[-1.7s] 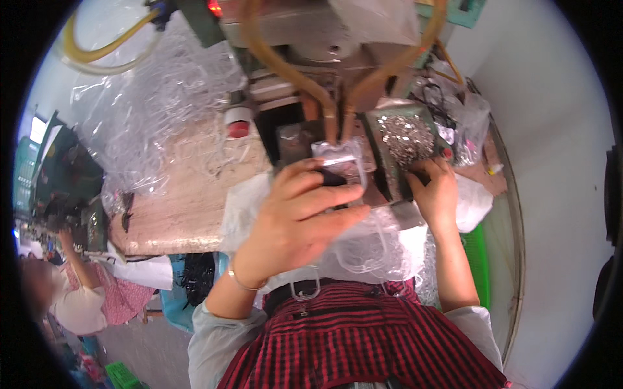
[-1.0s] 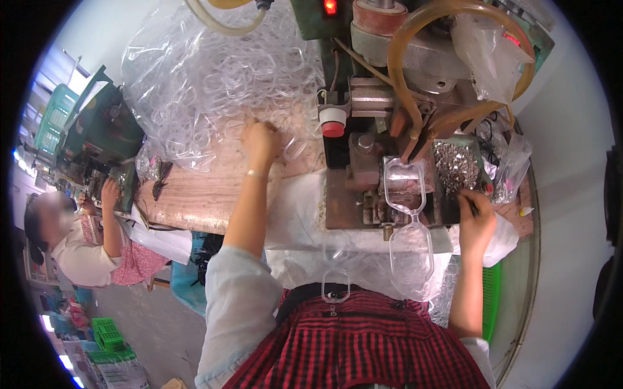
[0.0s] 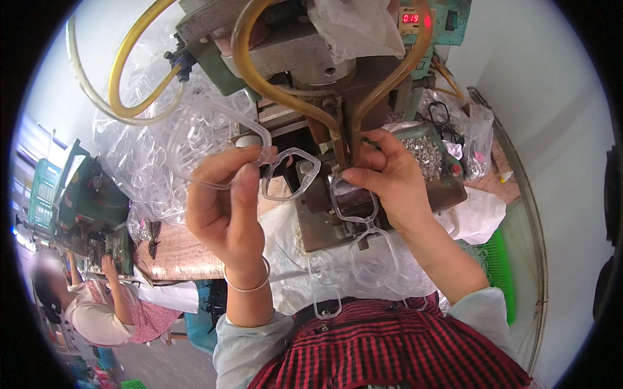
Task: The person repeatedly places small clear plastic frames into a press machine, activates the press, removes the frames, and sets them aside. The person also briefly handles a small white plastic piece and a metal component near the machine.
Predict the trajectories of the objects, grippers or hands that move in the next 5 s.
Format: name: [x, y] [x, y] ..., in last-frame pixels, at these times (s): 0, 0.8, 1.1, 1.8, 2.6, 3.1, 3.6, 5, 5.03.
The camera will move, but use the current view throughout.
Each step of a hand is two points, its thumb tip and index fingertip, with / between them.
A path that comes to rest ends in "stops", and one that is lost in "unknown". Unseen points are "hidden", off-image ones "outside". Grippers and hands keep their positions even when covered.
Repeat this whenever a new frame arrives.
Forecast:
clear plastic eyeglass frame: [261, 159] [369, 224] [368, 224] [365, 224] [365, 224] [365, 224] hidden hidden hidden
clear plastic eyeglass frame: hidden [251, 196] [251, 196] [240, 190] [245, 192] [294, 221] [370, 224] stops
clear plastic eyeglass frame: hidden hidden hidden hidden hidden hidden [243, 175] [237, 199] [235, 197]
left hand: [249, 167]/[249, 151] [353, 246]/[375, 232] [353, 245]/[373, 231] [242, 201]/[241, 191] [233, 194]/[239, 185] [296, 236]/[299, 217] [351, 245]/[376, 233] [233, 200]/[237, 198] [230, 199]/[235, 198]
right hand: [346, 174]/[354, 134] [448, 169]/[446, 161] [426, 194]/[428, 185] [425, 176]/[425, 171] [364, 168]/[373, 137] [364, 190]/[369, 150] [450, 161]/[450, 155] [372, 163]/[372, 141] [370, 164]/[370, 140]

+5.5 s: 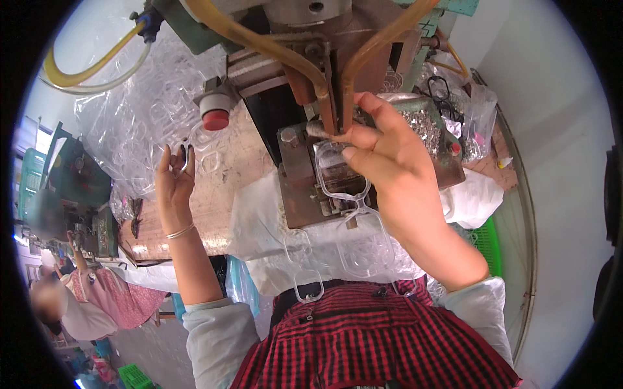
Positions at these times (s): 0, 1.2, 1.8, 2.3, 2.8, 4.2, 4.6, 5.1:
clear plastic eyeglass frame: [181, 159] [355, 205] [356, 205] [356, 205] [356, 205] hidden hidden hidden
strip of off-white finger tape: [317, 129] hidden hidden hidden hidden [382, 237] [384, 216] [376, 205]
left hand: [165, 148]/[173, 152] [396, 253]/[385, 251] [214, 151]/[205, 140] [228, 150]/[210, 137] [231, 126]/[221, 109] [355, 254]/[366, 238] [382, 226]/[373, 244] [356, 209]/[371, 222]
right hand: [341, 148]/[350, 101] [426, 172]/[426, 165] [429, 150]/[428, 140] [365, 140]/[377, 107] [345, 143]/[356, 106] [407, 259]/[404, 247] [397, 246]/[415, 250] [392, 261]/[394, 255]

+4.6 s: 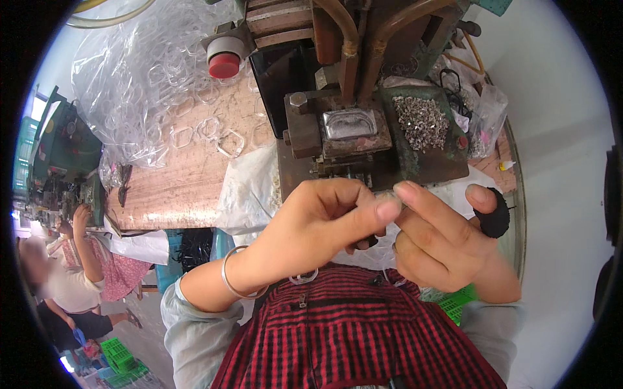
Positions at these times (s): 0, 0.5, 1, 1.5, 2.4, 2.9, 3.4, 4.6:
strip of off-white finger tape: [391, 199] [385, 186] [410, 157] [376, 235] [361, 275] [364, 276] [396, 247] [390, 226]
left hand: [390, 210]/[377, 229] [364, 188]/[377, 204] [311, 194]/[344, 217] [365, 225]/[373, 222] [346, 275]/[350, 280] [368, 206]/[380, 233] [374, 258]/[368, 237] [347, 253]/[370, 228]
right hand: [403, 233]/[419, 239] [396, 248]/[397, 242] [505, 195]/[451, 209] [381, 271]/[395, 267] [439, 258]/[402, 188] [369, 281]/[373, 268] [446, 283]/[461, 182] [454, 289]/[395, 209]

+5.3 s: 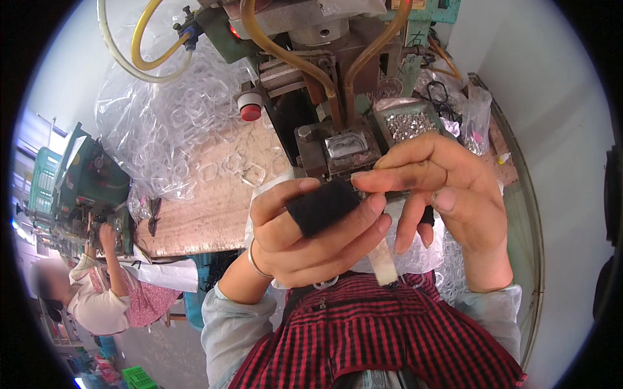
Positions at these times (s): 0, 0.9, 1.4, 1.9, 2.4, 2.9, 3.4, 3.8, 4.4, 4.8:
strip of off-white finger tape: [381, 258] [367, 202] [387, 172] [377, 182] [334, 183] [327, 189] [343, 204] [354, 223] [356, 240] [345, 247]
left hand: [348, 225]/[376, 223] [361, 198]/[357, 198] [332, 156]/[334, 150] [338, 204]/[354, 207] [317, 210]/[319, 212] [320, 193]/[321, 181] [335, 197]/[338, 195] [345, 203]/[347, 203] [348, 250]/[339, 236] [353, 278]/[353, 231]
right hand: [438, 190]/[388, 165] [399, 240]/[382, 195] [441, 124]/[382, 155] [445, 103]/[380, 130] [431, 138]/[358, 152] [390, 206]/[354, 192] [366, 272]/[365, 228] [365, 259]/[362, 245] [377, 269]/[378, 252] [371, 282]/[370, 269]

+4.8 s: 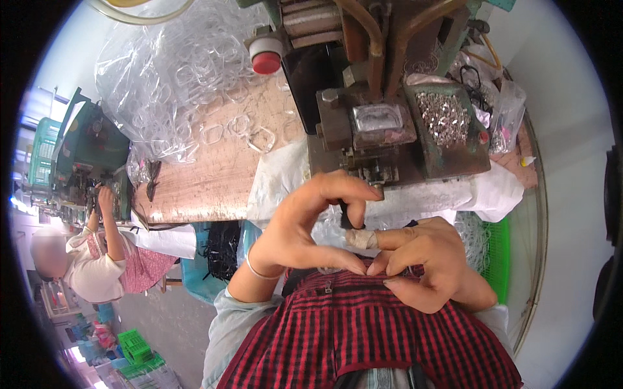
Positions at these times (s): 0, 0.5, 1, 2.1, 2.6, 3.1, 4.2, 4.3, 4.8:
clear plastic eyeglass frame: [251, 133] [251, 133] [242, 137] [390, 171] [395, 173] [390, 175] [390, 175] [390, 175] hidden
clear plastic eyeglass frame: [225, 129] [225, 129] [225, 129] [225, 129] [225, 129] [226, 131] [230, 119] [243, 83] [383, 181]
strip of off-white finger tape: [362, 238] [374, 181] hidden hidden hidden hidden hidden hidden hidden
left hand: [369, 279]/[376, 223] [363, 202]/[386, 162] [256, 154]/[253, 139] [375, 190]/[397, 183] [378, 195]/[407, 183] [244, 136]/[239, 127] [211, 127]/[221, 93] [226, 90]/[226, 65] [366, 201]/[379, 191]
right hand: [386, 282]/[388, 269] [467, 227]/[416, 203] [397, 261]/[350, 214] [459, 137]/[461, 131] [471, 124]/[469, 120] [449, 133]/[449, 128] [381, 110]/[396, 77] [378, 107]/[391, 78] [445, 142]/[447, 124]

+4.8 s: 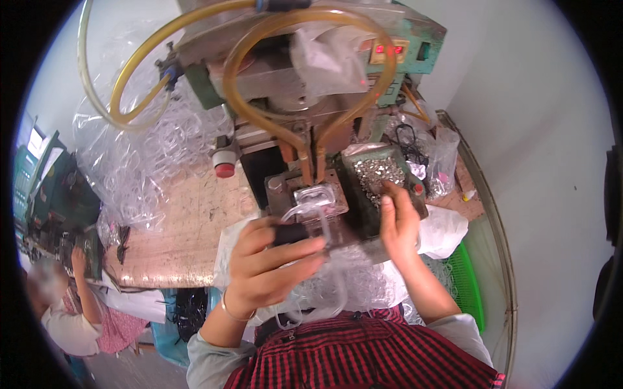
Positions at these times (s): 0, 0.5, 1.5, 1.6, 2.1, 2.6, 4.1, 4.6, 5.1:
clear plastic eyeglass frame: [319, 248] [334, 238] [328, 240] [328, 240] [328, 240] [328, 240] hidden hidden hidden
clear plastic eyeglass frame: hidden hidden [237, 207] [220, 208] [207, 204] [288, 240] [331, 240] stops
left hand: [311, 264]/[319, 255] [321, 252]/[340, 241] [234, 199]/[239, 184] [216, 203]/[214, 185] [206, 206]/[210, 198] [291, 252]/[293, 245] [200, 120]/[185, 113] [213, 197]/[204, 194] [242, 176]/[242, 173]
right hand: [379, 204]/[381, 187] [406, 185]/[411, 175] [410, 201]/[410, 196] [413, 215]/[413, 209] [324, 187]/[337, 157] [340, 211]/[348, 176] [410, 215]/[410, 210] [330, 189]/[342, 157] [324, 190]/[332, 155]

